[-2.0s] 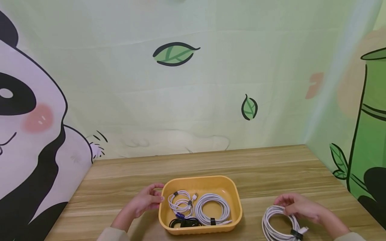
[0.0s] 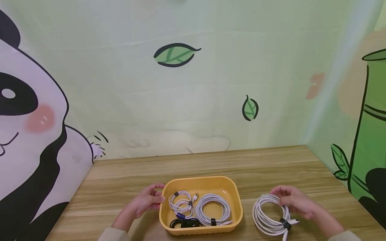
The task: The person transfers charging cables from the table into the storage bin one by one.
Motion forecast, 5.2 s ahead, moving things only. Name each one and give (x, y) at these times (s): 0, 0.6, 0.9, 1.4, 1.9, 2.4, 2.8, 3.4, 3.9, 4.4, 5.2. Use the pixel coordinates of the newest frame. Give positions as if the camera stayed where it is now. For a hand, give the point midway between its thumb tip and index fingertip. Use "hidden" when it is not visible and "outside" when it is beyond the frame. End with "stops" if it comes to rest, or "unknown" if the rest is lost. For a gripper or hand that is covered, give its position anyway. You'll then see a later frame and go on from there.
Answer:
coiled white charging cable with black strap: (272, 215) (268, 207) (264, 204) (259, 201) (255, 197) (250, 191) (245, 189) (239, 187) (232, 188) (225, 189) (216, 190)
right hand: (266, 192) (263, 186) (260, 184) (255, 182) (252, 179) (250, 176) (246, 174) (239, 173) (234, 175) (229, 175) (221, 176)

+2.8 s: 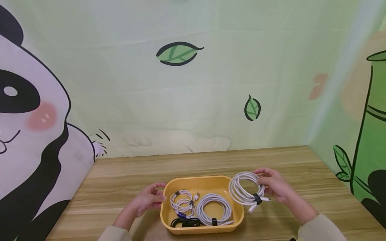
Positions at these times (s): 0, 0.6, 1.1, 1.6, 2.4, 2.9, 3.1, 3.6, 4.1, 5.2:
coiled white charging cable with black strap: (247, 189) (240, 187) (234, 188) (226, 189) (217, 190) (213, 191) (212, 191) (208, 193) (207, 194) (206, 196)
right hand: (247, 174) (241, 173) (236, 175) (230, 175) (222, 176) (218, 176) (217, 177) (214, 179) (213, 180) (211, 182)

